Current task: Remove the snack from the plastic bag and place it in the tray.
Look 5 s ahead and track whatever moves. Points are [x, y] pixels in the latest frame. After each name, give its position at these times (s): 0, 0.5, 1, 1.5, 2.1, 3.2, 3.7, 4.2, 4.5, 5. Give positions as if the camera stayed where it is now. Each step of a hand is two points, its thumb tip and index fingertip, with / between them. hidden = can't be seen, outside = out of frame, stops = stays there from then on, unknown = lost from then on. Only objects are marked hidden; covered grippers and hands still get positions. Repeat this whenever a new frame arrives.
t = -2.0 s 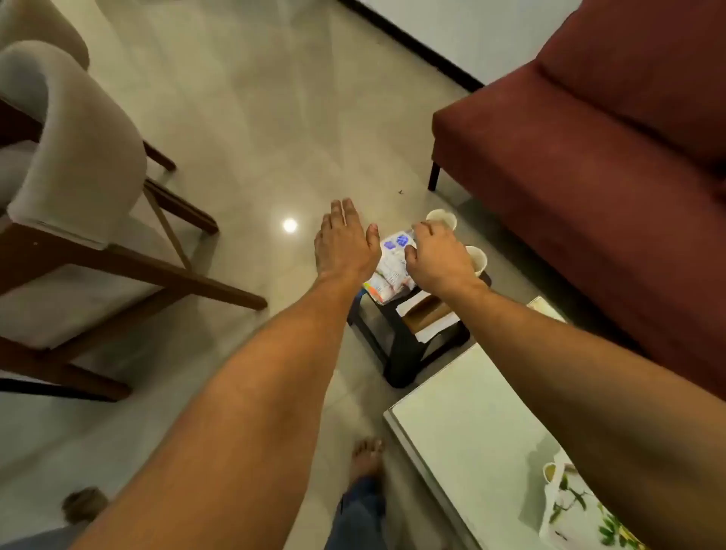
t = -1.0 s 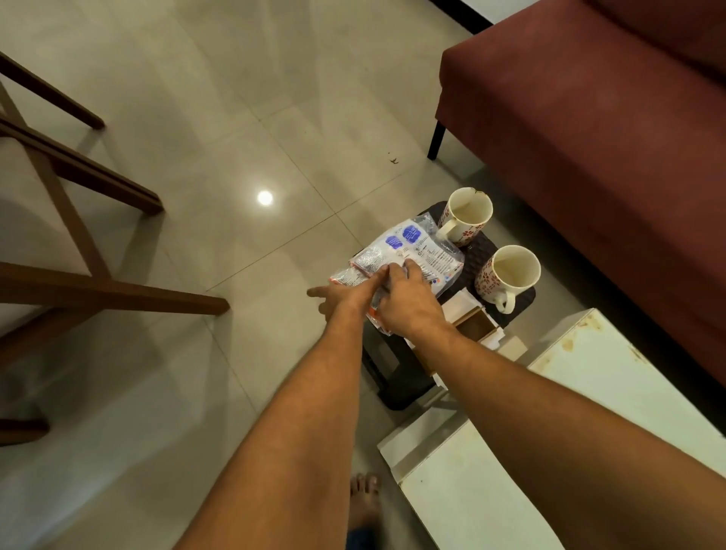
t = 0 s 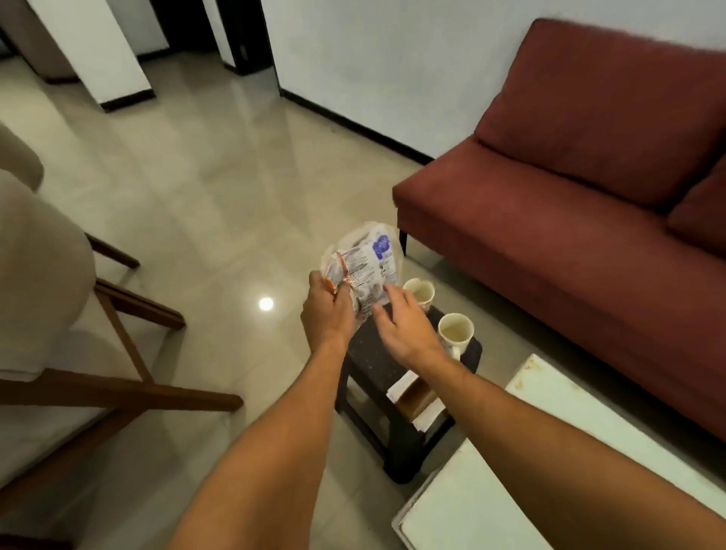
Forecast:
clear zip bag with blue seal: [363, 268] outside hidden hidden hidden hidden hidden hidden hidden outside
left hand: [340, 280]/[337, 280] outside unknown
right hand: [372, 302]/[384, 280] outside unknown

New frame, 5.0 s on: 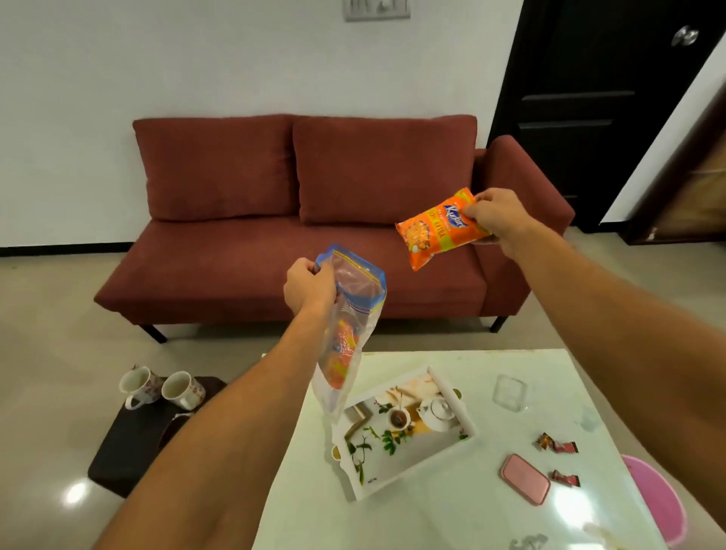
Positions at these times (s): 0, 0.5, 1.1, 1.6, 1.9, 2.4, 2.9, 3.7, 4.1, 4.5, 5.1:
clear zip bag with blue seal: [346, 323] [363, 331] [386, 348] [414, 327] [412, 331] [392, 345] [355, 360] [361, 384] [369, 378] [399, 346] [406, 336]
orange snack packet: [442, 228] [438, 369] [432, 347] stops
orange snack packet: hidden hidden hidden hidden hidden [398, 364] [413, 270] [418, 401] [427, 403] stops
orange snack packet: hidden hidden hidden hidden hidden hidden [357, 376] [372, 382] [372, 376] [407, 344] [400, 345]
left hand: [324, 263]/[322, 274] [337, 313]/[336, 322] [364, 327]/[364, 340] [384, 307]/[385, 319] [377, 311]/[377, 323] [360, 319]/[361, 331] [330, 340]/[330, 350] [330, 363]/[331, 373] [345, 356]/[346, 366] [372, 325]/[373, 335] [373, 318]/[375, 330]
right hand: [461, 209]/[466, 202] [448, 359]/[451, 360] [414, 304]/[403, 310] [380, 331]/[385, 337] [388, 330]/[390, 328] [374, 340]/[372, 336] [416, 264]/[418, 265] [430, 408]/[426, 408] [433, 341]/[435, 344] [389, 335]/[393, 340] [395, 343]/[396, 344]

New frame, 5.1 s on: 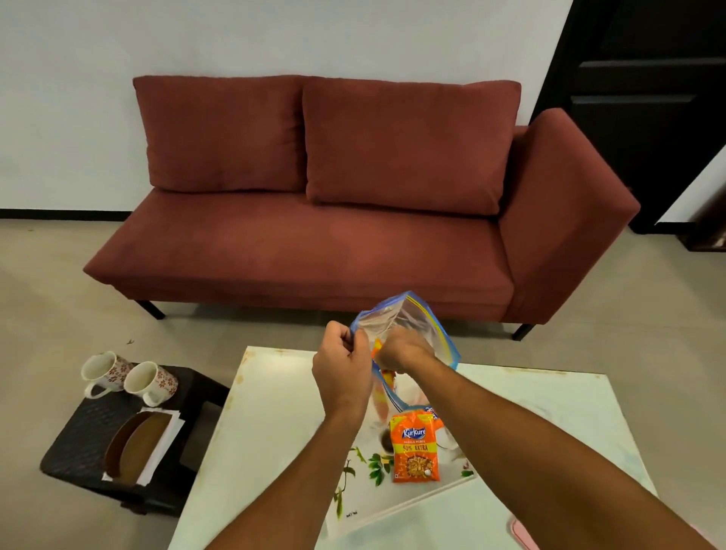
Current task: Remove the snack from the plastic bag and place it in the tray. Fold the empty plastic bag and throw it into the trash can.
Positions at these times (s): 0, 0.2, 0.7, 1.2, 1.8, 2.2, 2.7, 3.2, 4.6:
clear zip bag with blue seal: [397, 357] [371, 356] [335, 396] [336, 406] [350, 383] [388, 249] [423, 106] [448, 65] [441, 94]
orange snack packet: [383, 374] [371, 351] [439, 318] [399, 440] [400, 470] stops
left hand: [357, 329]/[356, 346] [333, 339]/[332, 356] [296, 366]/[299, 378] [301, 373]/[303, 390] [341, 297]/[326, 309] [263, 104]/[351, 165] [367, 87]/[379, 110] [324, 67]/[342, 38] [330, 97]/[317, 55]
right hand: [387, 360]/[388, 361] [374, 328]/[383, 329] [454, 301]/[453, 309] [409, 429]/[413, 430] [405, 355]/[383, 302] [469, 204]/[472, 203] [533, 66]/[516, 79] [581, 67]/[561, 17] outside/[576, 7]

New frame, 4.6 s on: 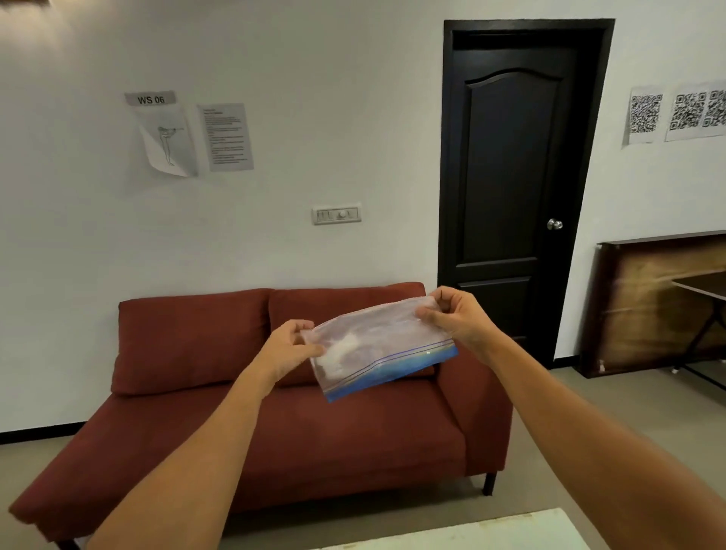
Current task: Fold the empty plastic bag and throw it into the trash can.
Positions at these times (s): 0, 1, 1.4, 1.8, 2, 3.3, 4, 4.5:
clear zip bag with blue seal: [380, 346] [378, 345] [375, 354] [385, 363] [382, 366] [534, 416] outside outside
left hand: [328, 351]/[317, 328] [366, 348]/[361, 338] [358, 359]/[357, 357] [334, 364]/[350, 358] [334, 347]/[352, 353] [515, 388]/[515, 379] outside outside
right hand: [415, 315]/[423, 315] [389, 347]/[387, 337] [388, 351]/[383, 344] [402, 353]/[390, 351] [398, 347]/[389, 350] [550, 432]/[548, 418] outside outside

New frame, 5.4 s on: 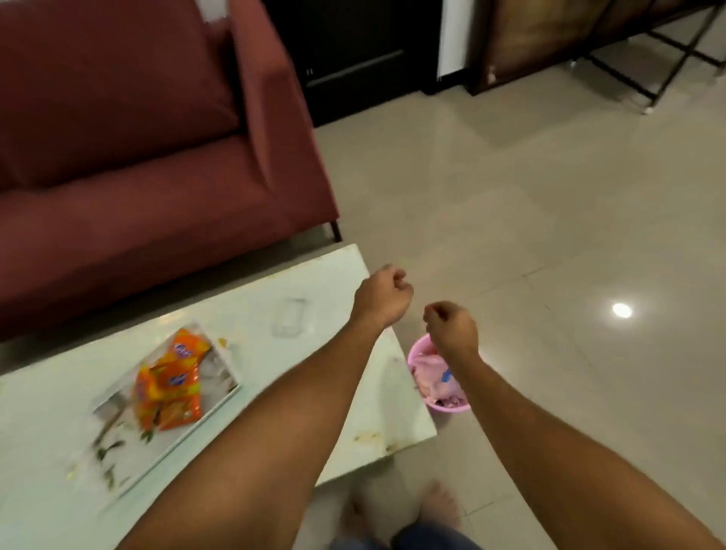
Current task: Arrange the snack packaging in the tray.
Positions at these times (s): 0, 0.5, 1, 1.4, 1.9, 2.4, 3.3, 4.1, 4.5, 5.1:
orange snack packet: [184, 350] [184, 350] [184, 350] [184, 350] [184, 350] [168, 354] [166, 337] [117, 341] stops
orange snack packet: [179, 399] [179, 399] [179, 399] [179, 399] [179, 399] [179, 399] [179, 399] [174, 414] [188, 362] [203, 372]
orange snack packet: [151, 391] [151, 391] [151, 391] [151, 391] [151, 391] [162, 390] [179, 388] [172, 374] [171, 381] [160, 368]
left hand: [406, 286]/[405, 277] outside outside outside outside [149, 414]/[122, 362] [175, 400]/[149, 361] [175, 390]/[150, 343] [175, 397]/[162, 358] [178, 377]/[148, 344]
right hand: [431, 314]/[424, 317] outside outside outside [38, 376]/[54, 378] [162, 355]/[173, 342] [183, 316]/[203, 308] [184, 389]/[200, 367] [208, 357]/[210, 358] [217, 364]/[236, 359]

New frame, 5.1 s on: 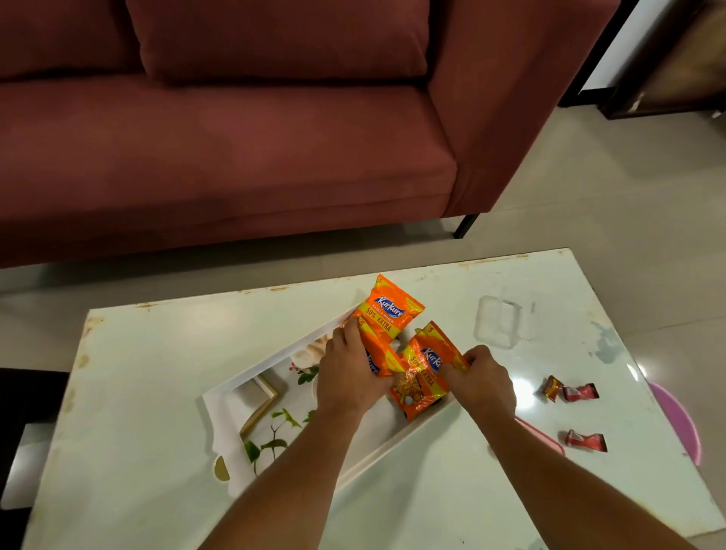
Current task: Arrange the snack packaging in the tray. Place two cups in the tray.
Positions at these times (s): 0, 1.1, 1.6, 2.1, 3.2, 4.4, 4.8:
orange snack packet: [425, 370] [417, 378] [422, 378] [434, 352] stops
orange snack packet: [378, 352] [379, 348] [382, 350] [350, 360] stops
left hand: [408, 371]/[357, 315] [391, 377]/[349, 329] [391, 379]/[351, 329] [280, 342]/[260, 317] outside outside outside
right hand: [443, 364]/[464, 362] [429, 325]/[446, 313] [434, 342]/[448, 325] [332, 327]/[328, 311] outside outside outside

